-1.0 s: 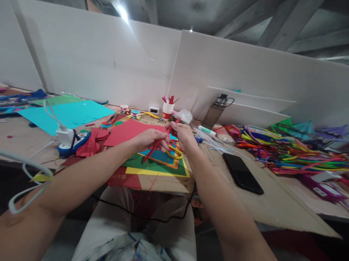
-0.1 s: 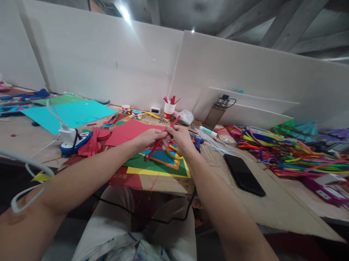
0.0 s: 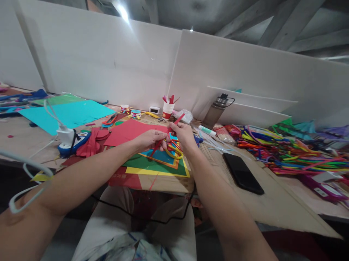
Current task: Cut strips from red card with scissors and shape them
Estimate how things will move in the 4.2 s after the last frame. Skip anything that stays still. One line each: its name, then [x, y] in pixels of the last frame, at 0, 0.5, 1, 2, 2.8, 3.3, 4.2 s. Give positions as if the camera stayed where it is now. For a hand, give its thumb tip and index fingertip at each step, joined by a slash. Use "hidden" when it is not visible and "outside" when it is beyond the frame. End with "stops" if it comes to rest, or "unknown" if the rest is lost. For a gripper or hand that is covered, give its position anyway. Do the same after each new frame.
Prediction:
red card strip: [168, 133] [182, 126] [182, 124] [166, 117] [141, 116] [150, 117] [147, 120]
left hand: [170, 133]/[169, 141] [171, 138]/[169, 147] [163, 136]/[161, 143] [159, 123]/[162, 131] [148, 114]/[148, 119] [160, 123]/[157, 130] [127, 109]/[139, 116]
right hand: [169, 122]/[169, 128] [184, 116]/[185, 121] [184, 114]/[185, 121] [181, 114]/[180, 122] [154, 135]/[155, 141] [153, 134]/[158, 143] [150, 136]/[155, 146]

